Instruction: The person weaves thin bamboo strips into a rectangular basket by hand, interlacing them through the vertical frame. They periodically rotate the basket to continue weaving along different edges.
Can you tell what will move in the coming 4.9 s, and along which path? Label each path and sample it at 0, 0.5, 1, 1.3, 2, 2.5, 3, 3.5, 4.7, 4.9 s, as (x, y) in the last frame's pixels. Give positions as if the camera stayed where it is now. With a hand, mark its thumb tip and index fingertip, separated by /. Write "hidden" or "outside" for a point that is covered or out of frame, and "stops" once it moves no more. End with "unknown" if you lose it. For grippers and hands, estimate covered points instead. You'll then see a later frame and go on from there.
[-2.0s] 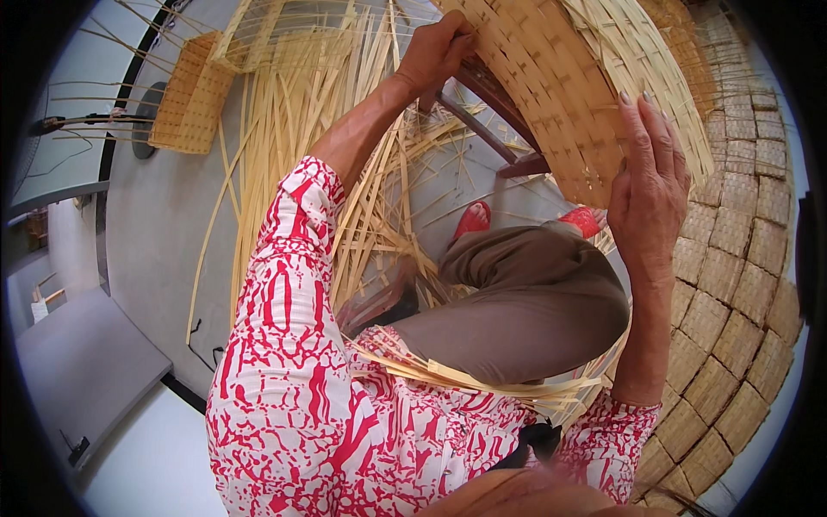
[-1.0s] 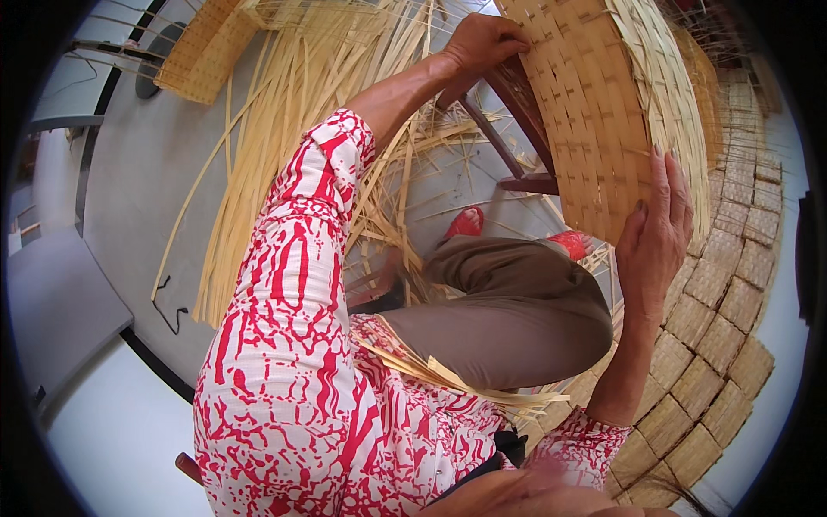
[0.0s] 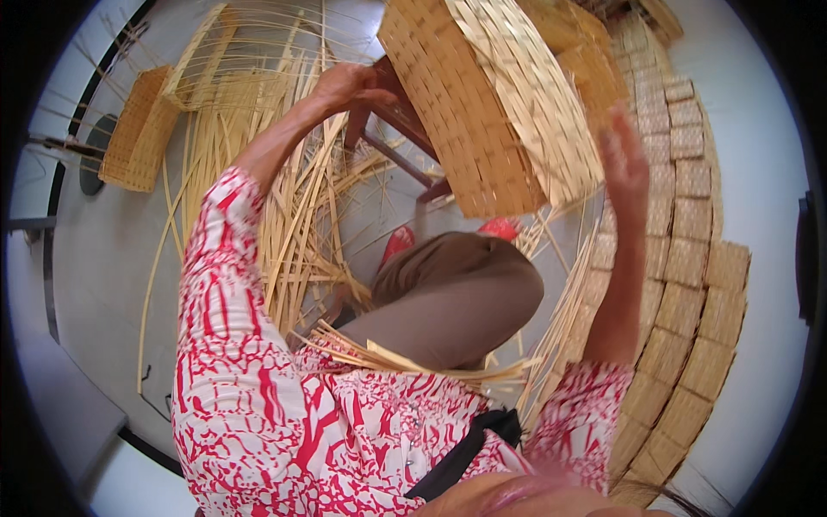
finished pale woven bamboo basket: (488, 101) (494, 114) (529, 147) (589, 174) (685, 301) (672, 216) (708, 186) (745, 179) (724, 253) (726, 250)
bundle of bamboo strips: (416, 367) (460, 375) (437, 364) (453, 362) (465, 349) (468, 320) (516, 260) (525, 118) (574, 152) (572, 155)
left hand: (393, 103)/(372, 94) (379, 366)/(372, 322) (362, 369)/(349, 345) (361, 356)/(357, 338) (382, 344)/(375, 333) (394, 341)/(380, 350) (446, 296)/(424, 323) (450, 180)/(425, 212) (530, 195)/(522, 217) (532, 204)/(523, 223)
right hand: (595, 136)/(605, 112) (563, 153)/(553, 153) (569, 204)/(566, 194) (579, 243)/(581, 233) (635, 349)/(637, 340) (667, 291)/(665, 272) (690, 274)/(685, 264) (729, 211)/(720, 218) (719, 281)/(715, 302) (728, 281)/(739, 293)

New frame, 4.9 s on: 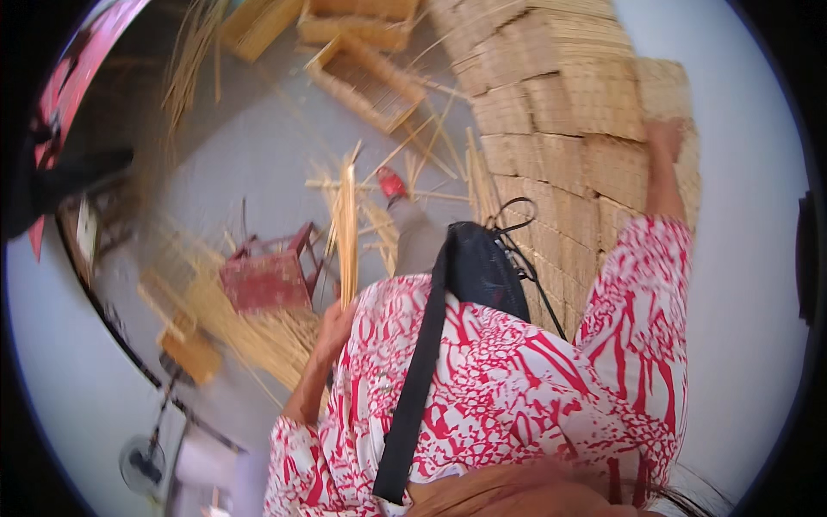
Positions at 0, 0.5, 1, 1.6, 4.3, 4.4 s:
bundle of bamboo strips: (346, 239) (314, 273) (319, 287) (408, 264) (369, 336) (369, 338)
left hand: (355, 301)/(363, 307) (338, 326)/(345, 338) (344, 336)/(352, 343) (383, 333)/(380, 335) (338, 358)/(330, 356) (339, 361)/(331, 360)
right hand: (653, 116)/(679, 122) (447, 105)/(469, 81) (418, 73)/(419, 76) outside (393, 344)/(393, 330) (392, 347)/(394, 334)

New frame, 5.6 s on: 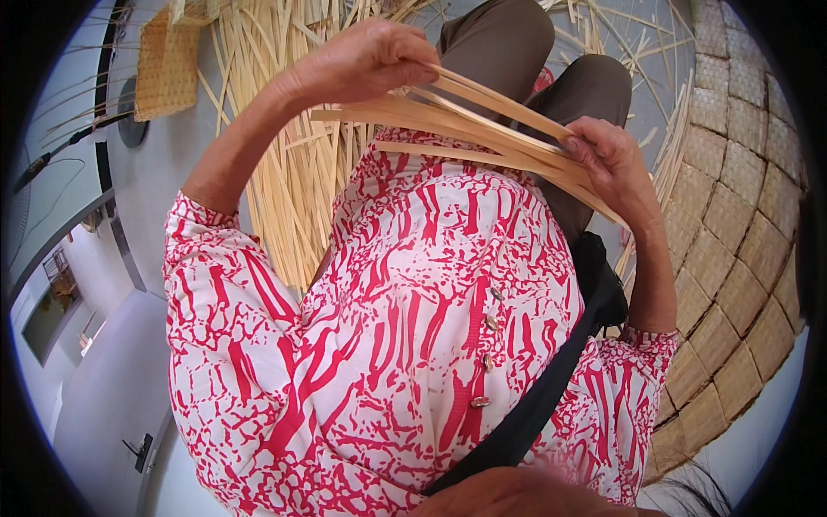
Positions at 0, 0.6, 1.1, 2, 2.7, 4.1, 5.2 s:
bundle of bamboo strips: (472, 136) (489, 135) stops
pair of thin bamboo strips: (501, 103) (566, 24) outside outside hidden hidden hidden
left hand: (430, 76)/(427, 70) outside outside outside unknown
right hand: (569, 140)/(570, 137) (614, 89)/(598, 76) (617, 72)/(595, 53) (645, 65)/(628, 62) (707, 87)/(698, 70) unknown

